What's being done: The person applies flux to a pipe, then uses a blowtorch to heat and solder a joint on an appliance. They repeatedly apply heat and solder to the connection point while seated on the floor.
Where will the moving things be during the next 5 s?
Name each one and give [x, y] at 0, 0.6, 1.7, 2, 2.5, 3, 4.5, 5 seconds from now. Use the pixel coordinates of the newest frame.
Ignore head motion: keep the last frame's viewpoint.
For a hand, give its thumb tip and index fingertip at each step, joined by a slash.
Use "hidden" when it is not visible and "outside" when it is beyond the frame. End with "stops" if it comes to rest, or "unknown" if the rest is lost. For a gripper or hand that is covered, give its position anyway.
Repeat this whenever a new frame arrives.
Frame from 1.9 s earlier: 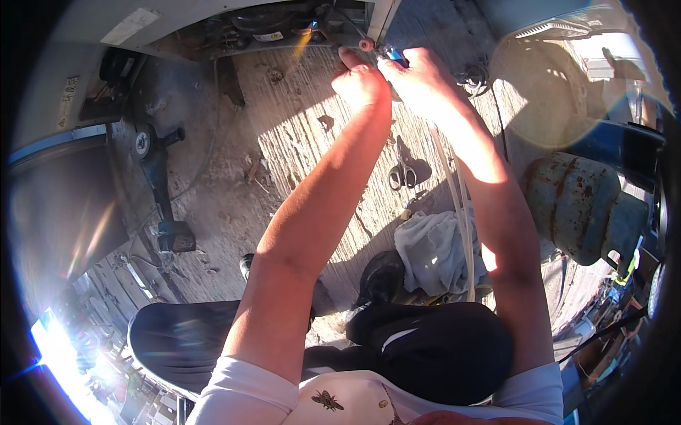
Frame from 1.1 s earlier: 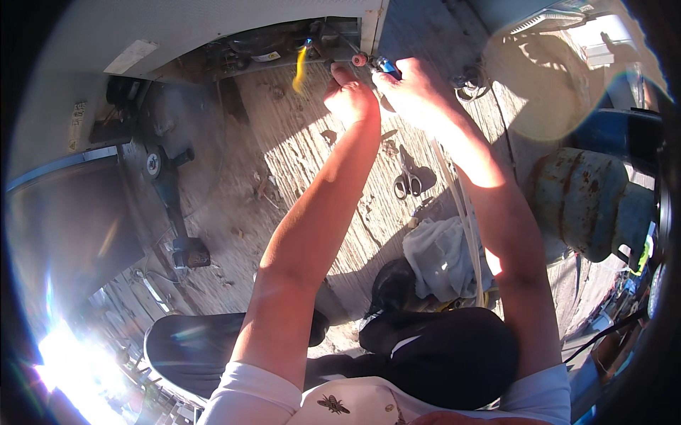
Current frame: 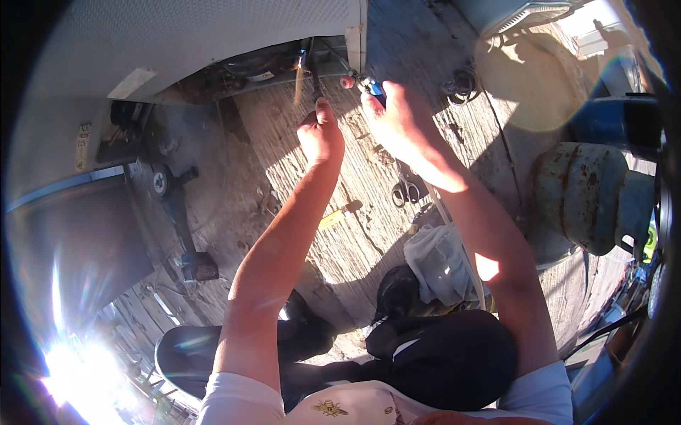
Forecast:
blue-handled gas blowtorch: [363, 83] [358, 176] [305, 210] [281, 211] [272, 229] [247, 236] [174, 224] [182, 223]
red-handled pliers: [316, 87] [327, 192] [321, 197] stops
left hand: [320, 99]/[331, 120] [332, 205]/[328, 198] [309, 212]/[304, 194] [285, 232]/[298, 225] [293, 247]/[297, 241] [286, 264]/[294, 247] [213, 247]/[221, 241] [218, 249]/[226, 244]
right hand: [364, 95]/[380, 101] [354, 192]/[360, 203] [301, 225]/[305, 230] [281, 222]/[282, 211] [277, 243]/[283, 217] [250, 266]/[267, 216] [403, 196]/[410, 178] [406, 195]/[413, 173]

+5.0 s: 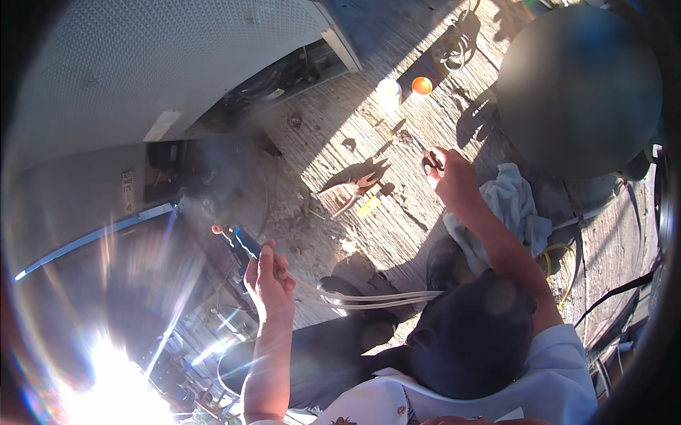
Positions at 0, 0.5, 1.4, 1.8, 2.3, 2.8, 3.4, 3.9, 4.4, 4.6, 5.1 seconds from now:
blue-handled gas blowtorch: [230, 232] [231, 232] [246, 225] [253, 228] [268, 231] [268, 230] [268, 228] [269, 229] [294, 221] [320, 214] [323, 213]
red-handled pliers: [355, 188] [355, 188] [356, 192] [368, 209] [406, 156] [395, 133] [391, 140] [389, 146] [373, 173] [356, 178] [358, 181]
black-handled scissors: [428, 158] [413, 152] [439, 149] stops
left hand: [265, 248]/[272, 245] [266, 246]/[275, 242] [279, 243]/[289, 239] [287, 252]/[300, 246] [312, 258]/[323, 256] [309, 257]/[319, 257] [308, 256]/[319, 257] [308, 258]/[319, 258] [333, 251]/[337, 254] [354, 251]/[356, 255] [357, 247]/[359, 251]
right hand: [433, 169]/[434, 146] [419, 165]/[417, 150] [349, 190]/[349, 202] [375, 225]/[373, 229] [424, 178]/[427, 173] [413, 140]/[409, 127] [409, 141]/[401, 125] [399, 149]/[393, 132] [385, 189]/[378, 185] [372, 188]/[359, 192] [382, 186]/[358, 200]

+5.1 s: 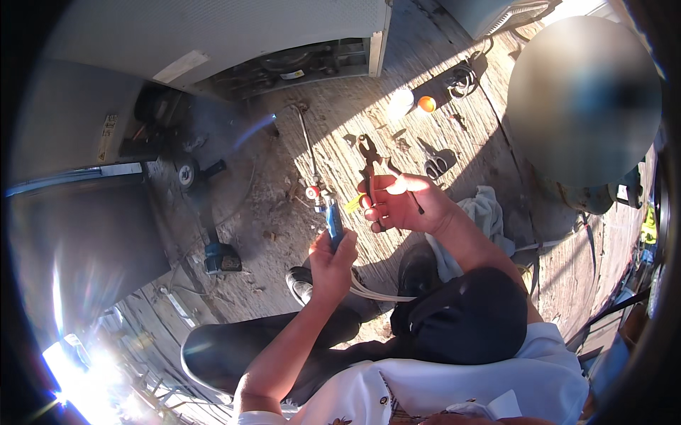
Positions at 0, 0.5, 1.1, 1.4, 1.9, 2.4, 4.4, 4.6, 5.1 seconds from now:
blue-handled gas blowtorch: [323, 195] [324, 198] [335, 198] [339, 196] [314, 169] [310, 143] [319, 128] [307, 129] [294, 113]
red-handled pliers: [375, 168] [413, 158] [389, 170] [382, 148] [388, 162] [405, 163] [366, 113] [346, 116] [337, 113]
left hand: [352, 234]/[352, 239] [353, 236]/[354, 243] [360, 236]/[360, 245] [359, 233]/[358, 240] [342, 204]/[343, 196] [337, 177]/[335, 172] [322, 152]/[314, 146] [304, 152]/[296, 143] [282, 136]/[277, 125]
right hand: [390, 179]/[365, 187] [411, 177]/[422, 155] [401, 175]/[384, 180] [383, 151]/[373, 159] [386, 170]/[384, 174] [404, 170]/[403, 175] [366, 109]/[356, 123] [351, 110]/[340, 118] [345, 107]/[329, 114]

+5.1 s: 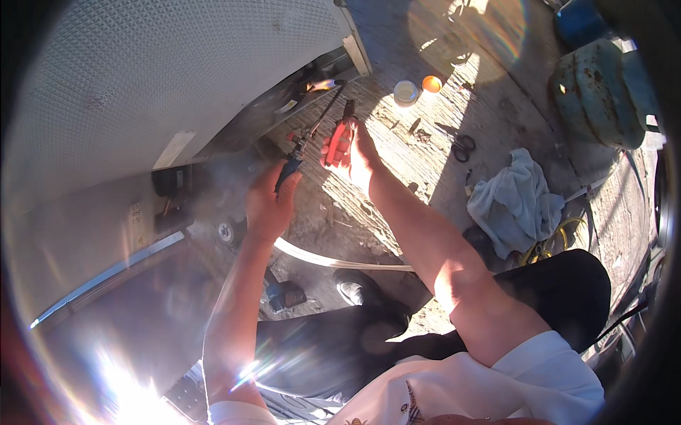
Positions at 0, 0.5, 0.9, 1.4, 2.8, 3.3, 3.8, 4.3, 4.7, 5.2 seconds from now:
blue-handled gas blowtorch: [299, 149] [291, 147] [290, 150] [290, 148] [278, 148] stops
red-handled pliers: [344, 127] [340, 122] [336, 117] [334, 118] [335, 108] [334, 111] [331, 112] [328, 113] [330, 114] [334, 113]
left hand: [296, 176]/[288, 166] [287, 170]/[279, 161] [286, 175]/[279, 166] [286, 176]/[278, 166] [274, 172]/[267, 161] stops
right hand: [349, 119]/[336, 132] [342, 111]/[333, 121] [328, 117]/[328, 119] [328, 118]/[327, 121] [331, 123]/[332, 124] [329, 124]/[333, 122] [330, 124]/[331, 117] [323, 127]/[329, 111] [325, 128]/[332, 110] [334, 125]/[337, 108]

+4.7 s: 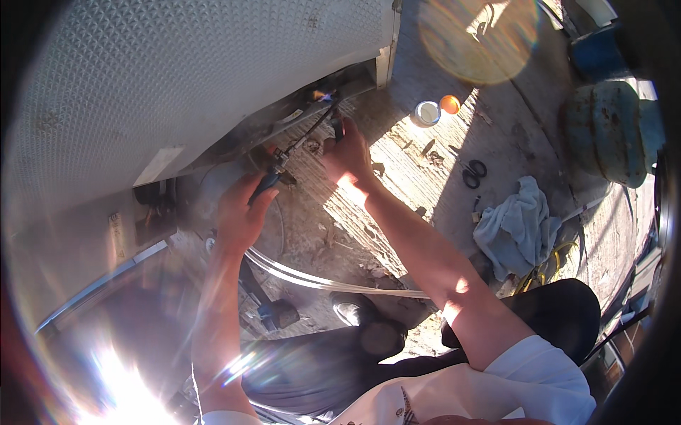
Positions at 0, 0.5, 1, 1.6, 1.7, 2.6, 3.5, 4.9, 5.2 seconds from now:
red-handled pliers: [337, 125] [342, 124] [345, 122] [350, 121] stops
right hand: [332, 140]/[339, 120] [342, 139]/[345, 119] [342, 141]/[347, 119] [348, 139]/[348, 121] [350, 138]/[349, 124] [358, 131]/[351, 116] [360, 130]/[354, 121] [354, 133]/[350, 117] [350, 135]/[351, 123]

